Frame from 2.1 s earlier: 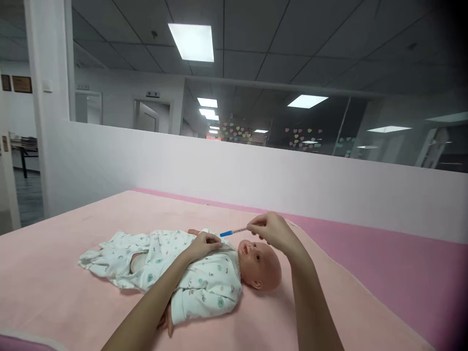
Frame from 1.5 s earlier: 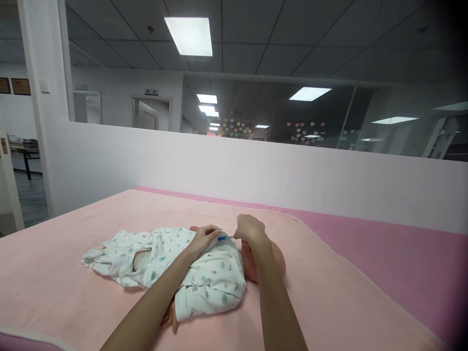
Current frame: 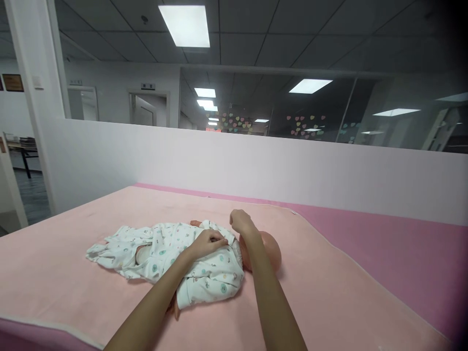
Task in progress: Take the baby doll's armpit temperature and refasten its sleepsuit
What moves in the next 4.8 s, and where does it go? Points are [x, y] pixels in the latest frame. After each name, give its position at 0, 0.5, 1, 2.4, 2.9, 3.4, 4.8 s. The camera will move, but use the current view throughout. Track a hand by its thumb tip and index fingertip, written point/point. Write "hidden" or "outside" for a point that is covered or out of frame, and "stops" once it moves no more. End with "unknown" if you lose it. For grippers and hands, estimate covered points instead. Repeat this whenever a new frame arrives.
left hand: [227, 241]/[228, 246] [204, 219]/[209, 223] [208, 227]/[205, 229] [206, 229]/[200, 235] unknown
right hand: [233, 224]/[229, 221] [208, 229]/[211, 226] [213, 234]/[204, 231] [249, 226]/[250, 234] stops

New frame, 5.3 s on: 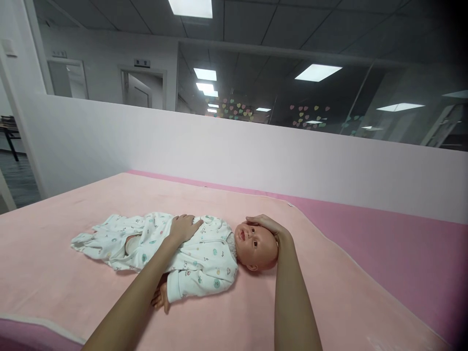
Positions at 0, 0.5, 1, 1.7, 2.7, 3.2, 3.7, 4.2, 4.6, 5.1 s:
pen-like thermometer with blue cap: hidden hidden hidden hidden [216, 216] [270, 266] [259, 306] hidden hidden hidden
left hand: [202, 220]/[196, 224] [207, 223]/[204, 214] [215, 233]/[217, 234] [211, 220]/[212, 225] [199, 212]/[202, 212] [219, 230]/[219, 238] [224, 228]/[228, 229] [223, 235]/[226, 239] stops
right hand: [247, 218]/[248, 228] [252, 198]/[251, 203] [235, 207]/[238, 218] [223, 229]/[222, 231] [231, 221]/[242, 231] [296, 283]/[292, 289] [262, 312]/[263, 319] [227, 244]/[222, 237] [230, 245]/[225, 243] [230, 244]/[225, 239]

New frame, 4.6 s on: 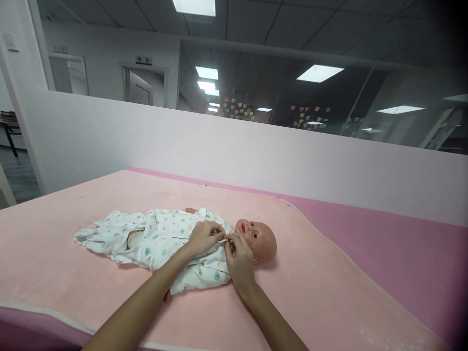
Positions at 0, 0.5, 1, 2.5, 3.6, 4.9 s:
left hand: [224, 233]/[225, 238] [225, 232]/[226, 238] [222, 235]/[228, 236] [222, 232]/[225, 238] [208, 230]/[211, 235] [205, 239]/[209, 232]
right hand: [230, 241]/[225, 239] [230, 240]/[225, 236] [230, 240]/[225, 234] [229, 238]/[226, 239] [217, 237]/[212, 233] [211, 233]/[207, 235]

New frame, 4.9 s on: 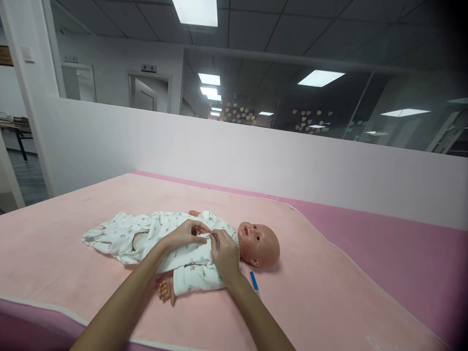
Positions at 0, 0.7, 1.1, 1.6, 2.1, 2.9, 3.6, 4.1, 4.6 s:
left hand: [209, 240]/[212, 234] [207, 237]/[210, 236] [206, 232]/[205, 232] [192, 235]/[194, 231] [189, 230]/[190, 224] [190, 230]/[192, 227] [189, 235]/[196, 224] [189, 236]/[196, 225] [190, 235]/[194, 231]
right hand: [215, 235]/[210, 237] [215, 236]/[210, 236] [210, 239]/[207, 234] [212, 235]/[208, 234] [189, 240]/[188, 232] [193, 236]/[192, 237] [196, 234]/[195, 235] [193, 237]/[193, 234] [192, 239]/[192, 235]

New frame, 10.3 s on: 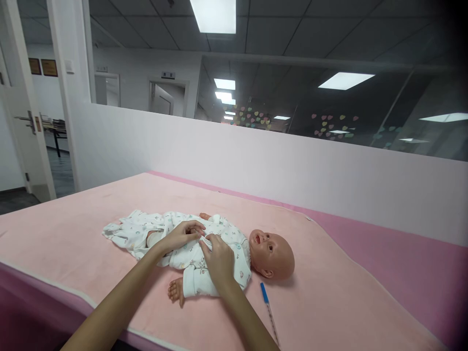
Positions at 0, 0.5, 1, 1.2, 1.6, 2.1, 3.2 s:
pen-like thermometer with blue cap: [269, 310] [271, 308] [269, 259] [238, 211] [231, 188] [233, 184] [249, 200]
left hand: [203, 234]/[207, 230] [187, 224]/[191, 223] [204, 236]/[210, 238] [207, 214]/[211, 210] [211, 187]/[218, 183] [213, 185]/[219, 180] [208, 213]/[210, 209]
right hand: [204, 241]/[206, 241] [266, 312]/[270, 305] [293, 279]/[286, 287] [265, 218]/[257, 225] [251, 193]/[244, 194] [255, 185]/[249, 189] [251, 188]/[263, 207]

